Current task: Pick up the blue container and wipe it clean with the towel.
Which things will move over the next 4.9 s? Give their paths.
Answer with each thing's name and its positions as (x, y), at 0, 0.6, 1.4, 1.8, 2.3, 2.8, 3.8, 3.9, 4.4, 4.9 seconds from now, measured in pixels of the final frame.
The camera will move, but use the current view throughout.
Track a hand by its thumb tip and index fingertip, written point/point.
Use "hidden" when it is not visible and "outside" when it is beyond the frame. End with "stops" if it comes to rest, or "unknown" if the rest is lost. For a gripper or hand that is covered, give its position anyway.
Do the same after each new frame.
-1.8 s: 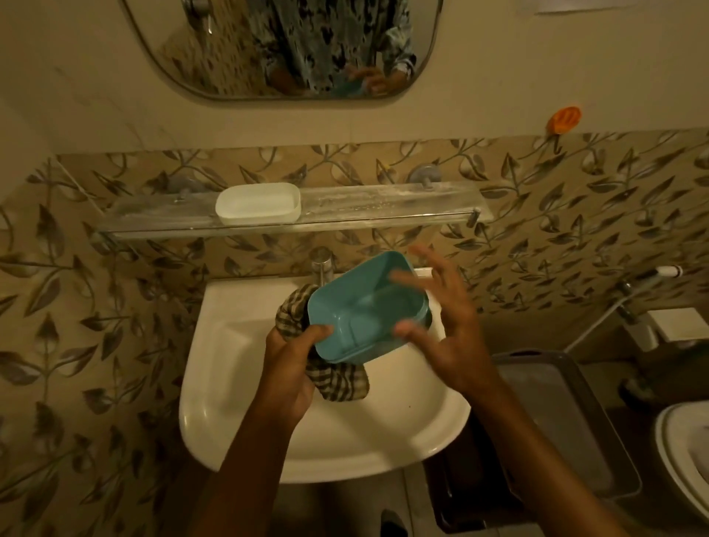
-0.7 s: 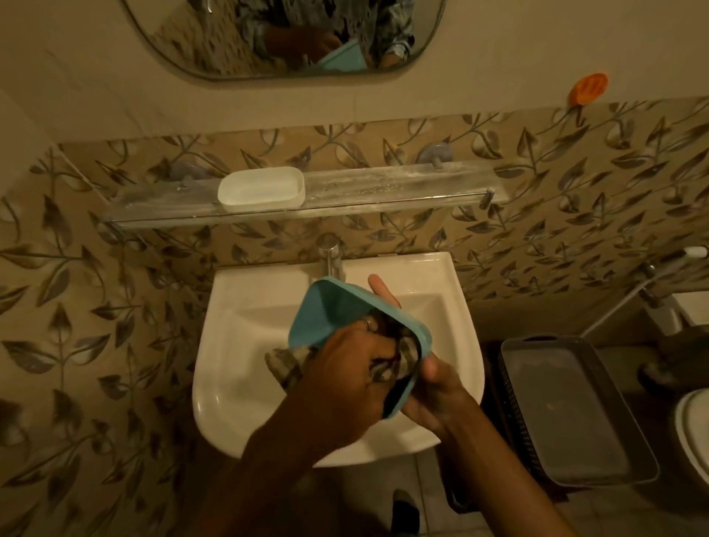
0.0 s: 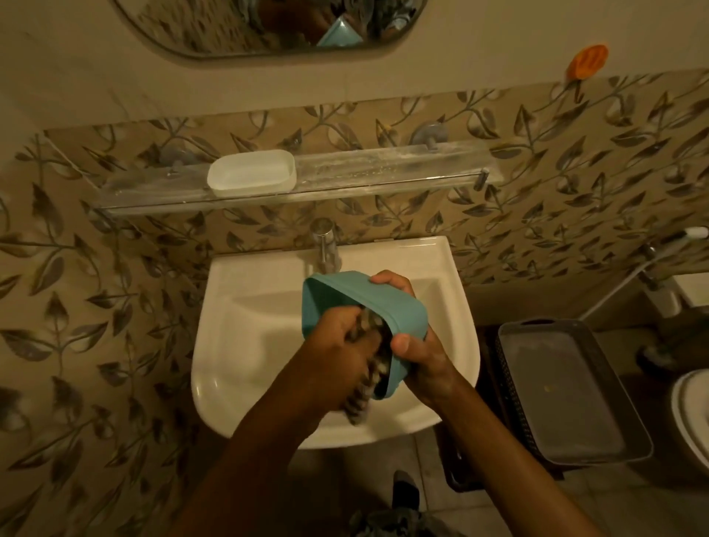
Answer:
blue plastic container: (366, 316) (378, 330) (378, 364) (383, 336) (386, 331) (416, 322) (416, 344) (419, 341) (396, 323) (389, 310)
checkered towel: (368, 360) (402, 367) (424, 431) (359, 389) (359, 367) (354, 352) (399, 322) (404, 325) (395, 419) (385, 367)
left hand: (376, 323)/(380, 316) (352, 448)/(387, 398) (396, 414)/(428, 413) (333, 296)/(387, 309) (356, 289)/(391, 303) (346, 252)/(409, 286) (372, 336)/(381, 337) (378, 345)/(385, 342) (391, 390)/(427, 367) (378, 372)/(384, 325)
right hand: (380, 321)/(365, 277) (424, 331)/(388, 295) (436, 372)/(394, 324) (386, 381)/(369, 290) (382, 312)/(379, 271) (409, 327)/(400, 267) (417, 299)/(384, 309) (415, 298)/(385, 305) (407, 291)/(395, 261) (405, 276)/(405, 234)

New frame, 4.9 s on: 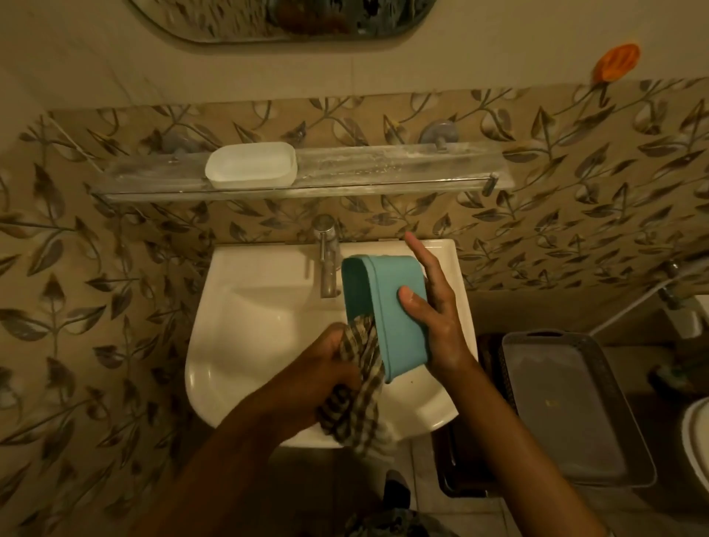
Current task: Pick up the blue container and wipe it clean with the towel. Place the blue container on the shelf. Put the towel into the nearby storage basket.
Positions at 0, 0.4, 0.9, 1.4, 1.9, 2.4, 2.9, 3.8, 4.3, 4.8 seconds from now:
blue plastic container: (387, 313) (412, 305) (396, 330) (358, 253) (341, 143) (342, 143) (339, 149) stops
checkered towel: (357, 387) (274, 289) (304, 246) (270, 234) (270, 234) (270, 234) (270, 234) (307, 242) (292, 262) (240, 364)
left hand: (362, 382)/(374, 333) (265, 289)/(281, 282) (292, 266)/(300, 259) (325, 285)/(314, 252) (314, 164)/(289, 131) (320, 159)/(300, 121) (314, 171)/(299, 132) (301, 247)/(299, 227) (282, 258)/(279, 259) (258, 313)/(265, 299)
right hand: (398, 284)/(403, 239) (430, 284)/(431, 267) (417, 317)/(420, 299) (373, 268)/(411, 216) (361, 173)/(379, 110) (362, 169)/(380, 118) (360, 179)/(371, 135) (388, 355)/(392, 335) (365, 349)/(372, 336) (254, 353)/(278, 324)

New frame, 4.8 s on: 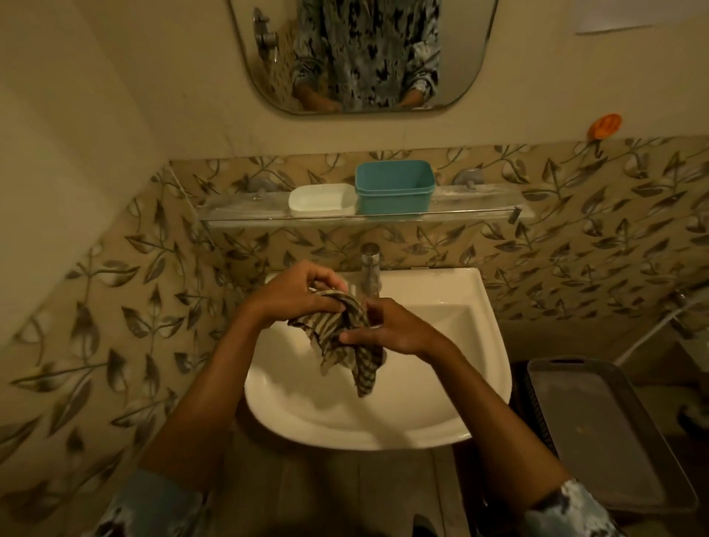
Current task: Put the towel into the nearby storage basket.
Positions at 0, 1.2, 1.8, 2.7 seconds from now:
checkered towel: (343, 335) (619, 375) (644, 363) (626, 432)
left hand: (344, 306)/(347, 296) (628, 313)/(636, 316) (618, 328)/(615, 330) (609, 487)/(600, 484)
right hand: (339, 338)/(349, 322) (619, 351)/(620, 323) (685, 359)/(691, 366) (701, 519)/(688, 511)

